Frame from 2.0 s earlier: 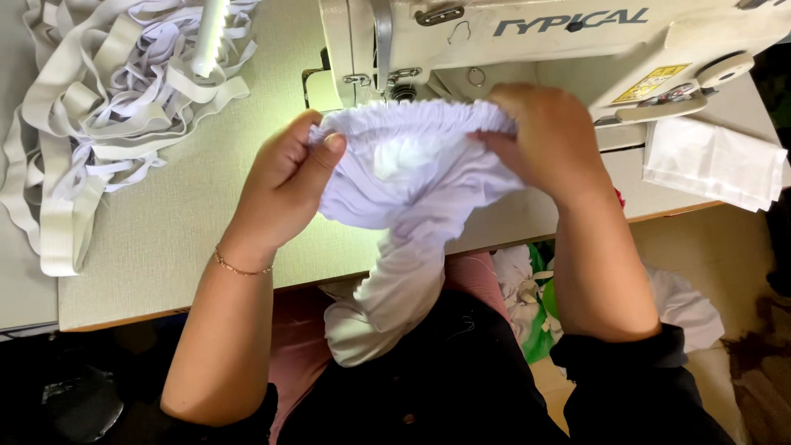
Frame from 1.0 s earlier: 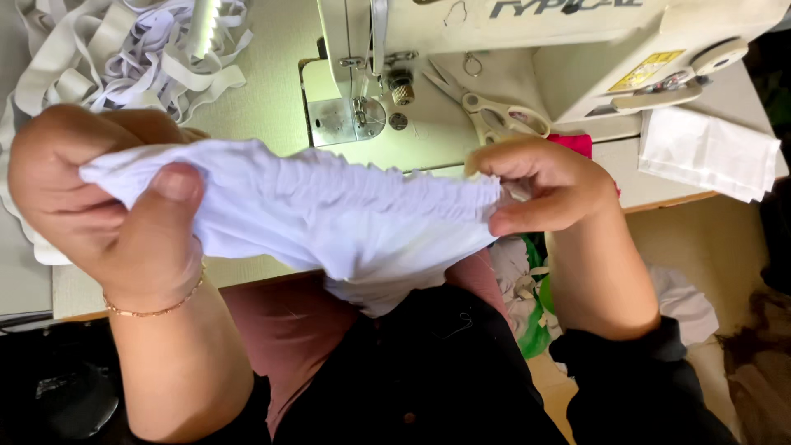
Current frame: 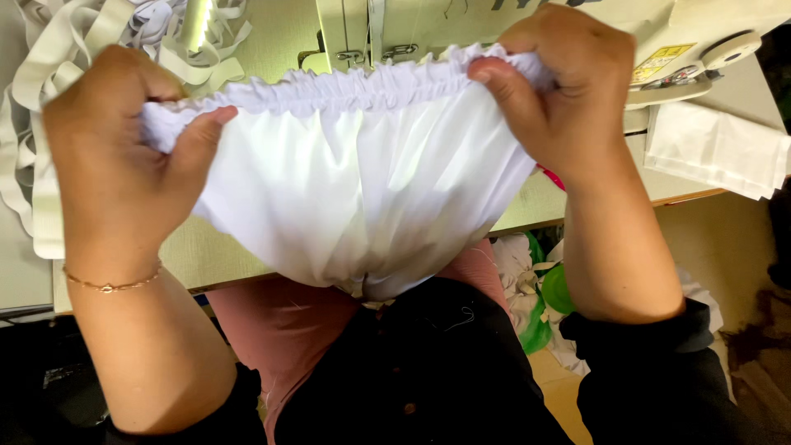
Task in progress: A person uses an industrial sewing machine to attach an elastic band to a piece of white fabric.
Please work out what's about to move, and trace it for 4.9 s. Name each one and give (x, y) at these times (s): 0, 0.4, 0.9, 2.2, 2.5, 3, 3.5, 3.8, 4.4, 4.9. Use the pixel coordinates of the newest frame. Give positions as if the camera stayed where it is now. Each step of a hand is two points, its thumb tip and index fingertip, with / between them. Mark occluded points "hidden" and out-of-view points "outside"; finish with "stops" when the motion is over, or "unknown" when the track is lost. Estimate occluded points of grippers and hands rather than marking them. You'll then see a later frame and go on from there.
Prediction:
white garment with gathered waistband: (365, 179) (374, 199) (365, 207) (367, 196) (364, 195) (367, 200) (365, 202) (363, 199) (370, 185) (365, 194)
left hand: (232, 105)/(174, 108) (335, 187)/(319, 133) (320, 154)/(318, 143) (341, 156)/(364, 132) (328, 160)/(337, 99) (335, 169)/(345, 138) (338, 173)/(350, 141) (323, 162)/(316, 105) (332, 136)/(337, 130) (342, 166)/(346, 144)
right hand: (474, 64)/(498, 68) (420, 104)/(449, 101) (408, 166)/(398, 140) (407, 154)/(381, 126) (405, 150)/(373, 122) (407, 153)/(367, 108) (404, 156)/(361, 127) (396, 154)/(375, 121) (402, 122)/(403, 116) (411, 161)/(384, 149)

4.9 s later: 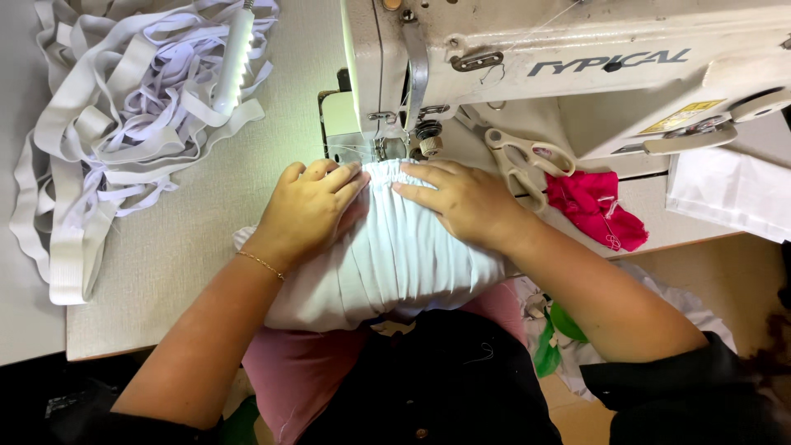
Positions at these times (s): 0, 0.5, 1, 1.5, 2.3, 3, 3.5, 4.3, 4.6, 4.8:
white garment with gathered waistband: (387, 247) (390, 232) (386, 229) (374, 252) stops
thin white drawstring: hidden hidden hidden hidden (118, 185) (57, 172) (70, 209) (244, 265) (232, 254) (233, 250)
left hand: (357, 205)/(361, 182) (347, 170)/(362, 151) (334, 200)/(331, 164) (169, 239)/(168, 221) (100, 263)/(94, 253) (151, 219)/(85, 196) (34, 246)/(46, 254) (247, 198)/(230, 212) (182, 206)/(187, 209) (173, 179)/(174, 195)
right hand: (427, 199)/(400, 187) (434, 169)/(395, 157) (425, 187)/(402, 170) (316, 222)/(312, 220) (149, 196)/(149, 196) (40, 182)/(60, 189) (175, 168)/(196, 181) (502, 177)/(499, 159) (523, 182)/(530, 146) (527, 193)/(540, 145)

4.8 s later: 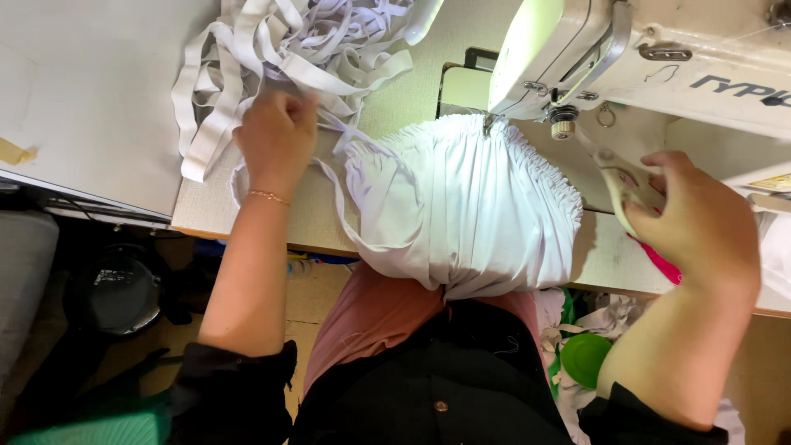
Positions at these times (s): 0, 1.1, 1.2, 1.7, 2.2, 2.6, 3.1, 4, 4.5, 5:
thin white drawstring: (331, 179) (328, 182) (331, 191) (323, 204) (322, 204) (254, 188) (268, 183) (273, 176) (278, 176) (397, 151)
cream-handled scissors: (614, 171) (370, 147) (364, 155) (334, 183) (327, 184) (361, 147) (479, 158) (519, 177) (597, 168) (597, 168)
left hand: (309, 98)/(301, 114) (264, 141)/(252, 115) (277, 175)/(256, 135) (257, 187)/(231, 165) (257, 192)/(228, 167) (392, 184)/(381, 182) (431, 204)/(430, 205) (403, 165)/(404, 166) (460, 191)/(454, 191) (347, 149)/(348, 162)
right hand: (624, 206)/(649, 167) (399, 187)/(392, 144) (389, 190)/(385, 150) (358, 200)/(349, 180) (358, 198)/(351, 174) (384, 206)/(383, 144) (463, 194)/(488, 155) (524, 228)/(517, 185) (481, 193)/(480, 159) (601, 172)/(606, 168)

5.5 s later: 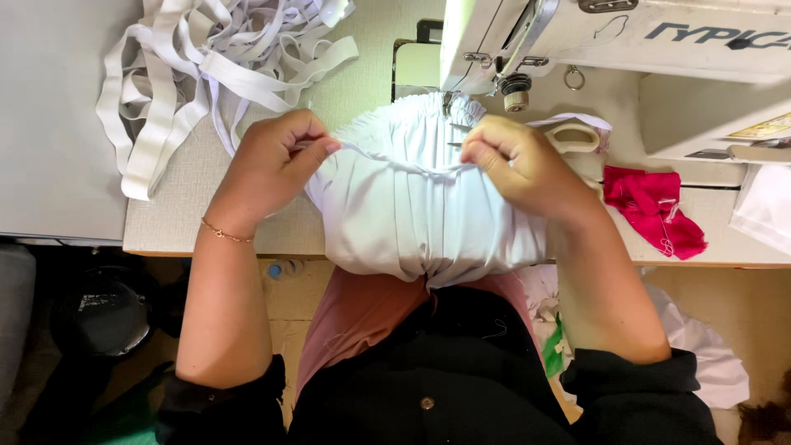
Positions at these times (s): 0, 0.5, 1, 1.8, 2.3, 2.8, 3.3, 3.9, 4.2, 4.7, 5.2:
thin white drawstring: (402, 166) (414, 132) (450, 134) (484, 124) (512, 127) (479, 148) (353, 141) (250, 157) (256, 148) stops
cream-handled scissors: (550, 140) (550, 140) (550, 140) (550, 140) (550, 140) (550, 140) (550, 140) (550, 140) (550, 140) (533, 150) (546, 155)
left hand: (333, 145)/(331, 156) (294, 135)/(289, 151) (308, 133)/(320, 128) (354, 137)/(356, 140) (345, 143)/(357, 147) (233, 117)/(252, 136) (412, 171)/(416, 142) (405, 171)/(411, 132) (399, 179)/(401, 164) (399, 163)/(418, 181) (374, 148)/(384, 163)
right hand: (464, 148)/(453, 148) (507, 133)/(500, 148) (463, 172)/(461, 145) (369, 152)/(372, 143) (412, 103)/(416, 122) (393, 173)/(405, 189) (432, 155)/(438, 176) (439, 156)/(449, 176) (472, 152)/(478, 175) (561, 178)/(559, 145) (569, 188)/(544, 135)

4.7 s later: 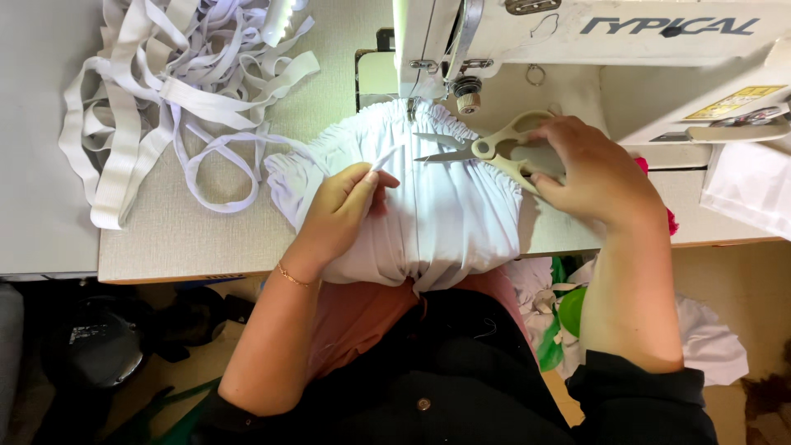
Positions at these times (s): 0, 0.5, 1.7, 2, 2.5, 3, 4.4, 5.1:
thin white drawstring: (225, 171) (221, 167) (220, 164) (224, 167) (222, 165) (350, 157) (434, 177) (425, 157)
cream-handled scissors: (494, 150) (503, 155) (510, 165) (560, 99) (560, 83) stops
left hand: (369, 171)/(390, 187) (344, 158)/(355, 172) (357, 166)/(371, 181) (382, 149)/(379, 156) (411, 173)/(398, 148) (341, 163)/(346, 168) (437, 198)/(437, 196) (327, 192)/(337, 177)
right hand: (532, 173)/(528, 140) (539, 183)/(510, 132) (535, 207)/(522, 163) (550, 145)/(562, 101) (413, 177)/(411, 162) (511, 146)/(513, 138) (470, 126)/(467, 137) (510, 141)/(509, 132)

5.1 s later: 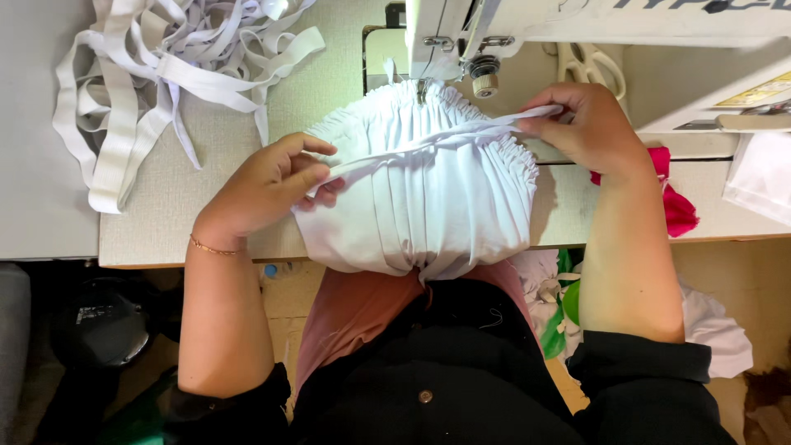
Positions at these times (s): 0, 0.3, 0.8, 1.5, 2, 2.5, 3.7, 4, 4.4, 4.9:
thin white drawstring: (433, 142) (441, 139) (449, 136) (447, 135) (461, 131) (464, 140) (454, 206) (445, 200) (439, 201) (428, 206)
left hand: (329, 178)/(340, 162) (331, 188)/(338, 179) (323, 183)/(333, 173) (328, 189)/(340, 170) (321, 174)/(338, 172) (311, 217)/(325, 218) (435, 131)/(425, 118) (415, 127)/(417, 112) (412, 126)/(415, 118) (411, 125)/(413, 124)
right hand: (522, 126)/(521, 117) (553, 91)/(525, 112) (570, 88)/(556, 84) (583, 89)/(591, 87) (596, 84)/(597, 85) (608, 71)/(611, 63) (441, 113)/(436, 108) (438, 117)/(435, 107) (430, 122)/(431, 110) (432, 125)/(430, 123)

